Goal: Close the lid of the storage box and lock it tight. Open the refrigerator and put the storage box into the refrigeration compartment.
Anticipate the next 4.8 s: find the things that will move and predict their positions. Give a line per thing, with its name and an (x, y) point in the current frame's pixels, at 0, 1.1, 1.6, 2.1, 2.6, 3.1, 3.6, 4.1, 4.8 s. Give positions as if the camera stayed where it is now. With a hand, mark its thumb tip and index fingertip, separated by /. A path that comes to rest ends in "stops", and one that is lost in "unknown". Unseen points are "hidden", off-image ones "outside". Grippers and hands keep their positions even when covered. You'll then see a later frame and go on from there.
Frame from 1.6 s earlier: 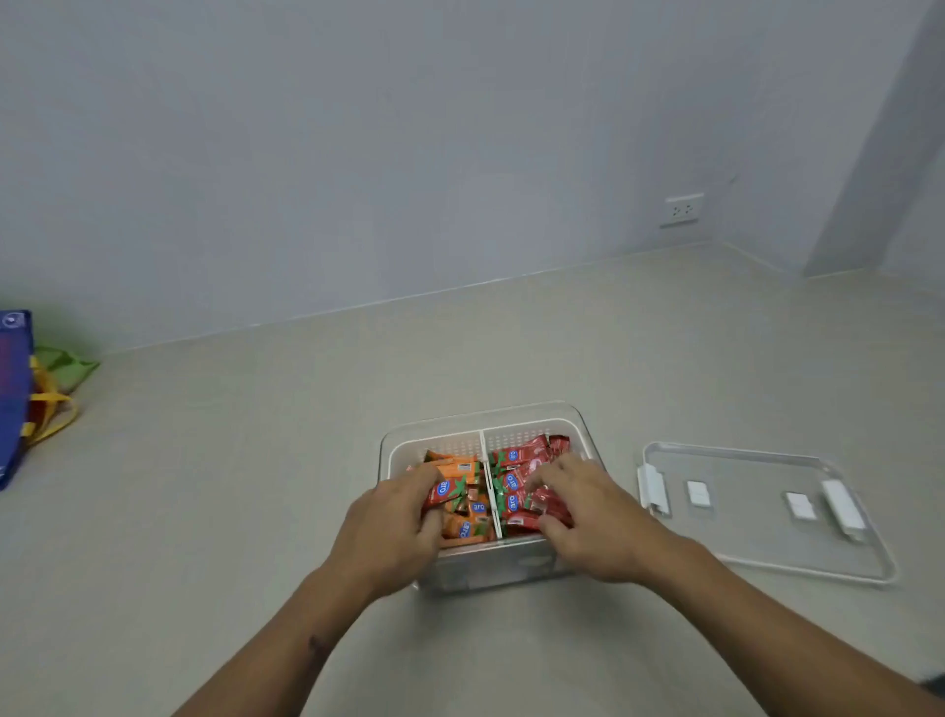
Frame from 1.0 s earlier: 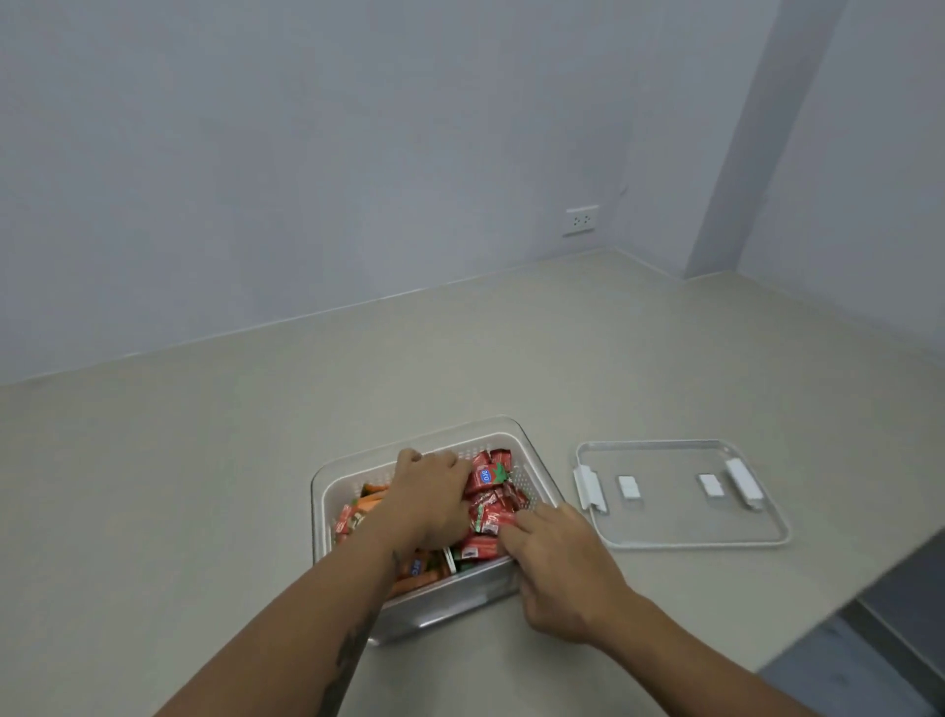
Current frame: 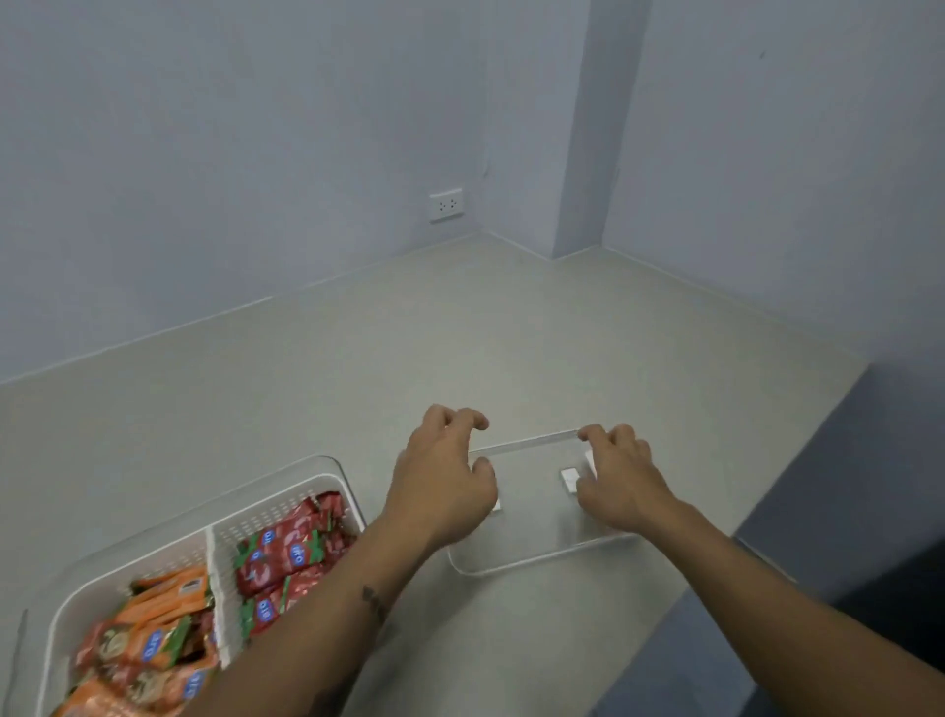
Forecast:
clear lid with white latches: (537, 498) (417, 417) (227, 580) (215, 600) (221, 589) (225, 590) (220, 593) (170, 663) outside
left hand: (482, 452)/(487, 419) (322, 453)/(299, 400) (35, 674)/(16, 613) (19, 679)/(3, 615) (64, 650)/(25, 594) (75, 595)/(31, 555) (49, 620)/(9, 569) (4, 712)/outside outside
right hand: (579, 474)/(581, 438) (504, 384)/(498, 333) (316, 509)/(323, 457) (327, 531)/(328, 482) (324, 525)/(345, 462) (317, 491)/(345, 429) (323, 494)/(359, 441) (298, 578)/(328, 501) outside

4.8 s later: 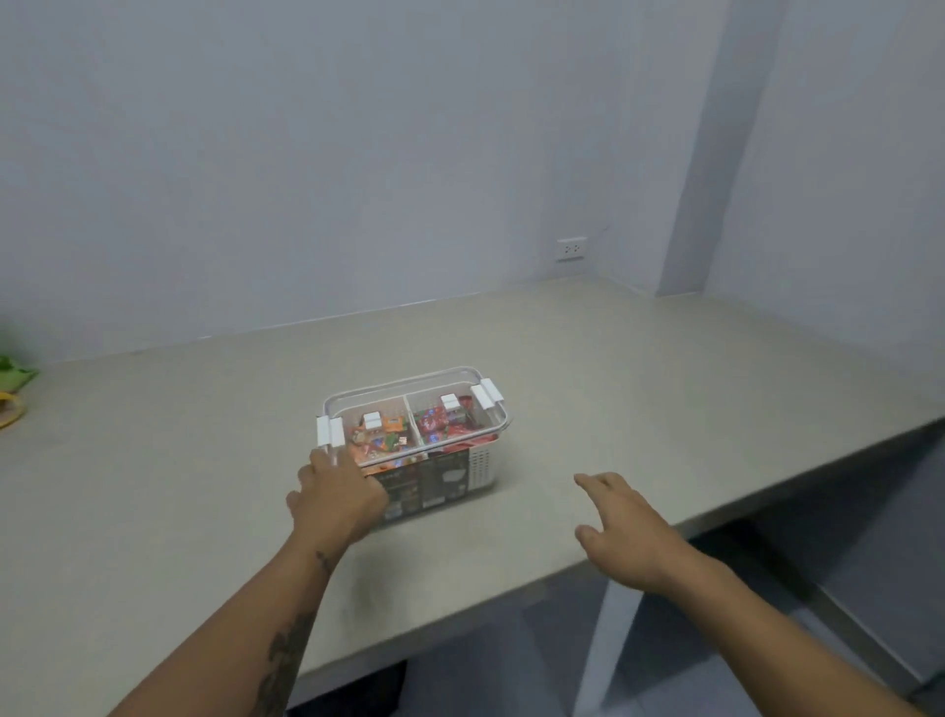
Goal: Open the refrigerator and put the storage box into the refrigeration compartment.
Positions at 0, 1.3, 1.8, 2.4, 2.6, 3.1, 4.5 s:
left hand: (365, 477)/(349, 457) outside outside unknown
right hand: (580, 522)/(579, 468) outside outside unknown

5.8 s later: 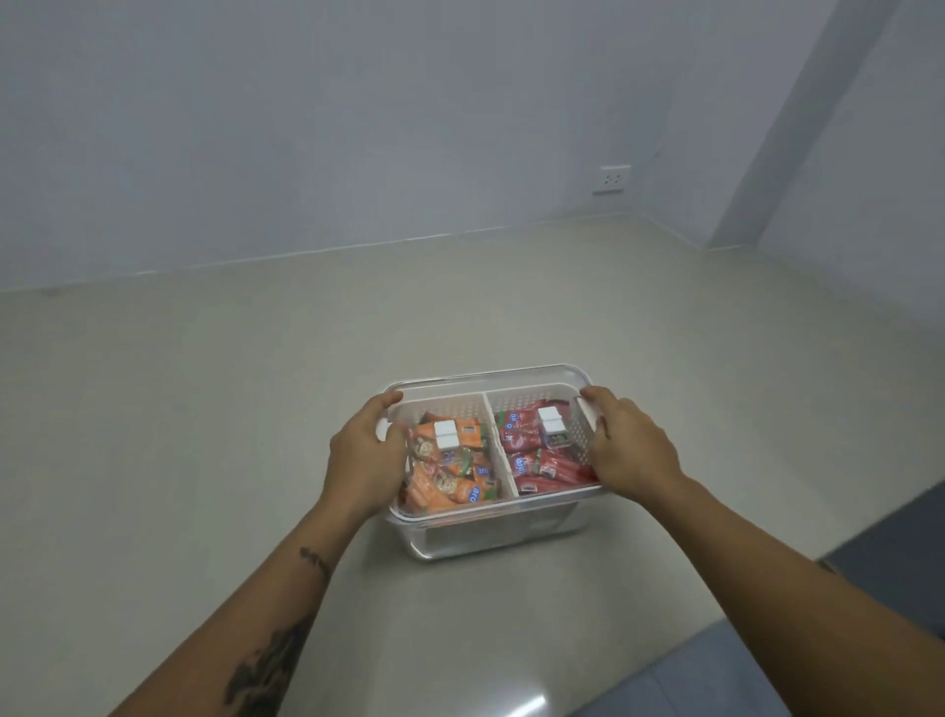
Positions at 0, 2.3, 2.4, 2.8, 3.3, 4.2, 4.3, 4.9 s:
clear storage box with divided white basket: (493, 470) outside outside outside outside outside stops
clear lid with white latches: (492, 441) outside outside outside outside outside stops
right hand: (594, 419)/(586, 386) outside outside outside outside unknown

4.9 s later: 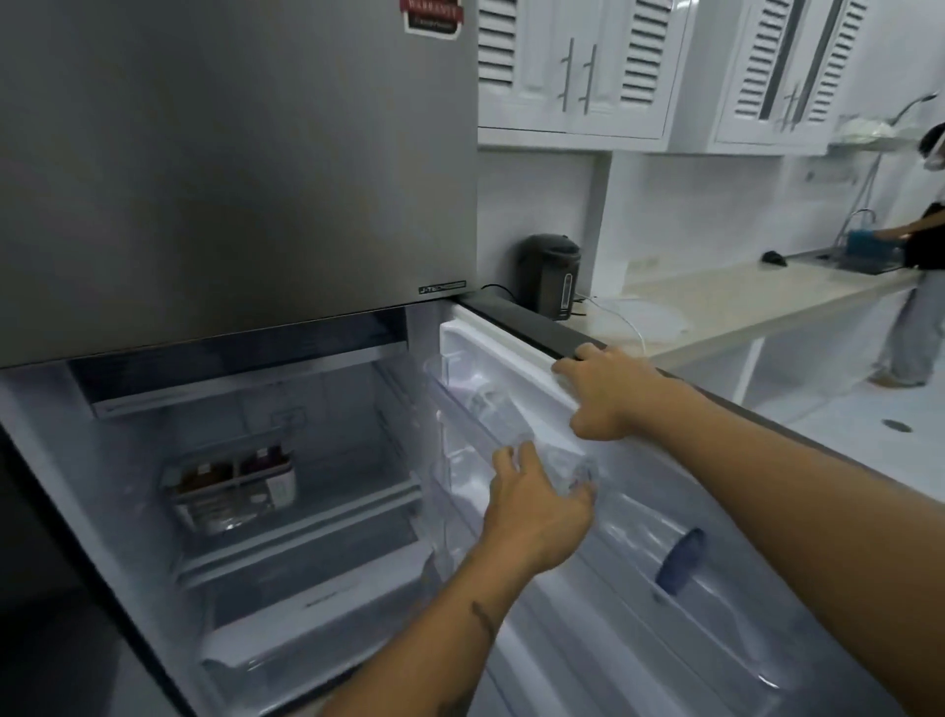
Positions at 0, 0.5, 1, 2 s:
gray lower refrigerator door: (620, 547) (593, 600) (261, 607) (208, 449)
left hand: (592, 472)/(530, 431) (479, 525)/(476, 478) (119, 575)/(141, 557) outside
right hand: (574, 420)/(560, 380) (537, 479)/(511, 441) (180, 479)/(162, 477) (99, 453)/(45, 431)

